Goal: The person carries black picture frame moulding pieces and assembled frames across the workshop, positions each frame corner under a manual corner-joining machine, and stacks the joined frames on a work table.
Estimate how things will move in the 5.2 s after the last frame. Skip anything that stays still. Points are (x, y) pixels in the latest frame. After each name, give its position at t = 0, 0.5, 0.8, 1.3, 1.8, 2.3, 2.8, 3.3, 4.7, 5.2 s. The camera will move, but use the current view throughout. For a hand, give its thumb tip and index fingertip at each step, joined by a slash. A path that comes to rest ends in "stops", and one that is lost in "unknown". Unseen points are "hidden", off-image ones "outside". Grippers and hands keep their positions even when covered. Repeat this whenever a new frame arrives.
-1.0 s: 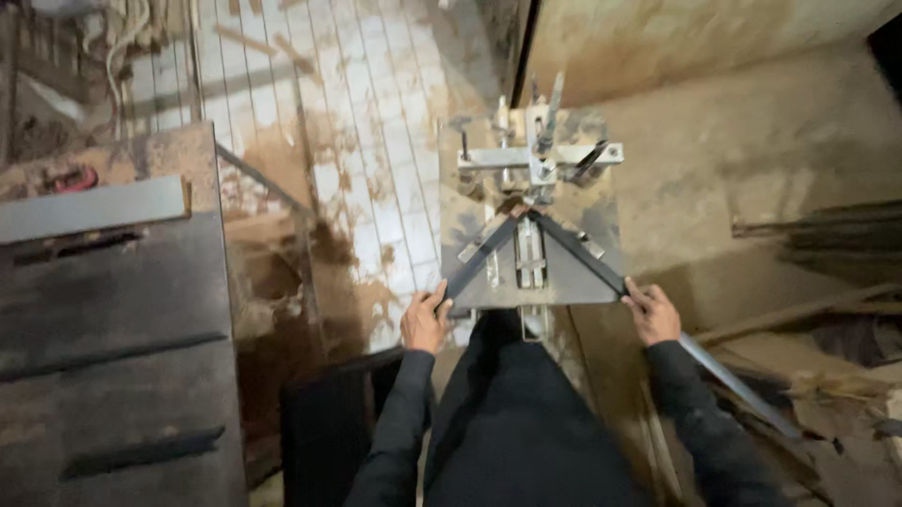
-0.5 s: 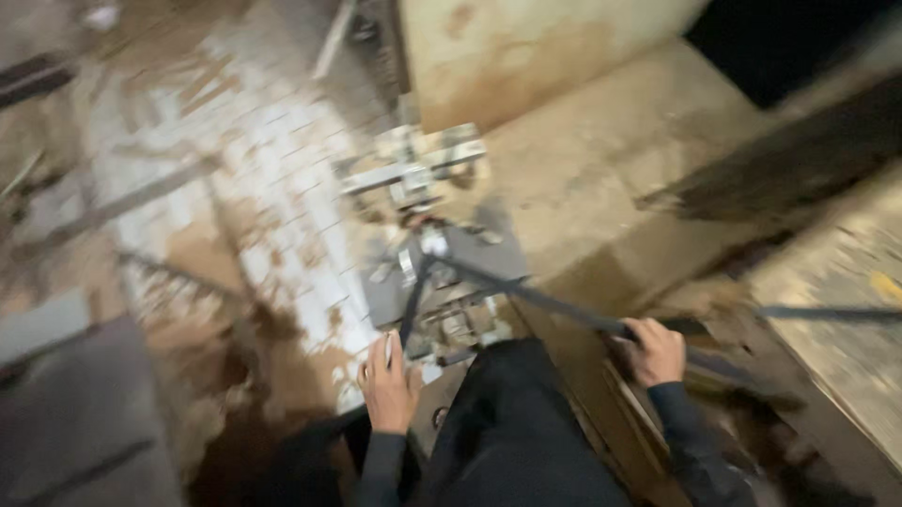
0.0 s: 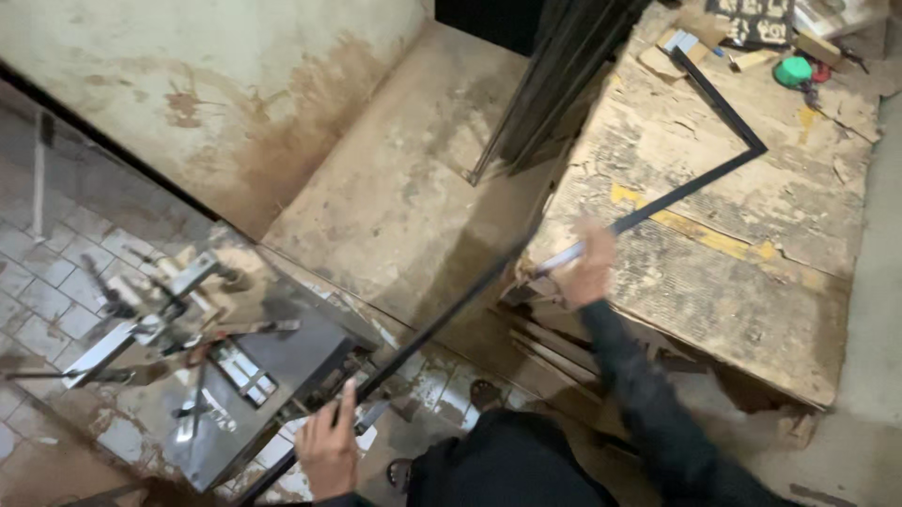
black L-shaped frame moulding: (416, 342) (353, 376) (317, 386) (206, 491) outside outside outside outside outside outside
black L-shaped frame moulding: (676, 194) (678, 204) (665, 226) (412, 245) (362, 396) (393, 457) (391, 446) (395, 444) (387, 503) outside
left hand: (336, 424)/(344, 386) (312, 478)/(298, 449) outside/(267, 503) outside outside outside outside (225, 486)/(202, 469) outside outside
right hand: (554, 254)/(575, 228) (687, 174)/(732, 170) (728, 160)/(723, 162) (435, 258)/(446, 223) (349, 351)/(348, 336) (371, 335)/(372, 326) (353, 310)/(355, 303) (354, 313)/(356, 307) outside (272, 506)/(266, 501)

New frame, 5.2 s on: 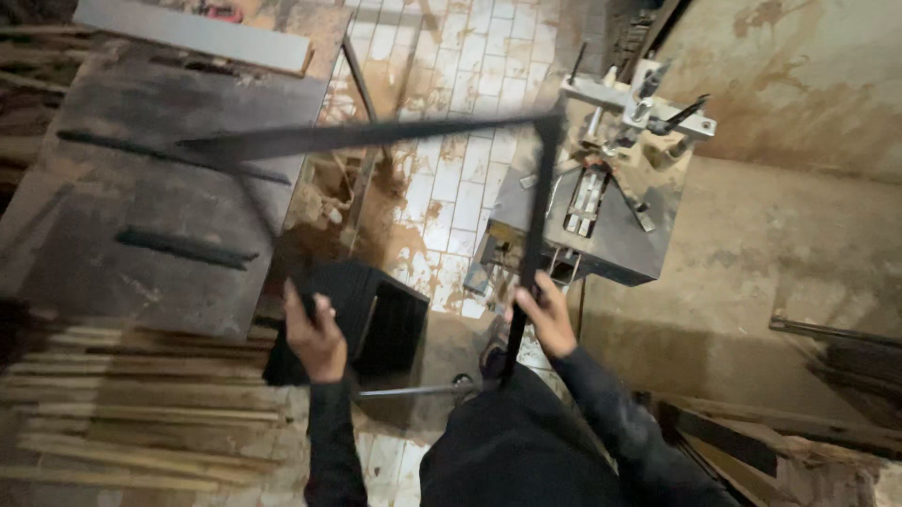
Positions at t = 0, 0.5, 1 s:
black L-shaped frame moulding: (423, 390) (542, 392) (555, 373)
black L-shaped frame moulding: (366, 134) (413, 262) (431, 245)
left hand: (321, 298)/(290, 278) (475, 241)/(479, 214) (497, 222)/(502, 195)
right hand: (517, 294)/(516, 285) (649, 306)/(657, 301) (668, 276)/(675, 275)

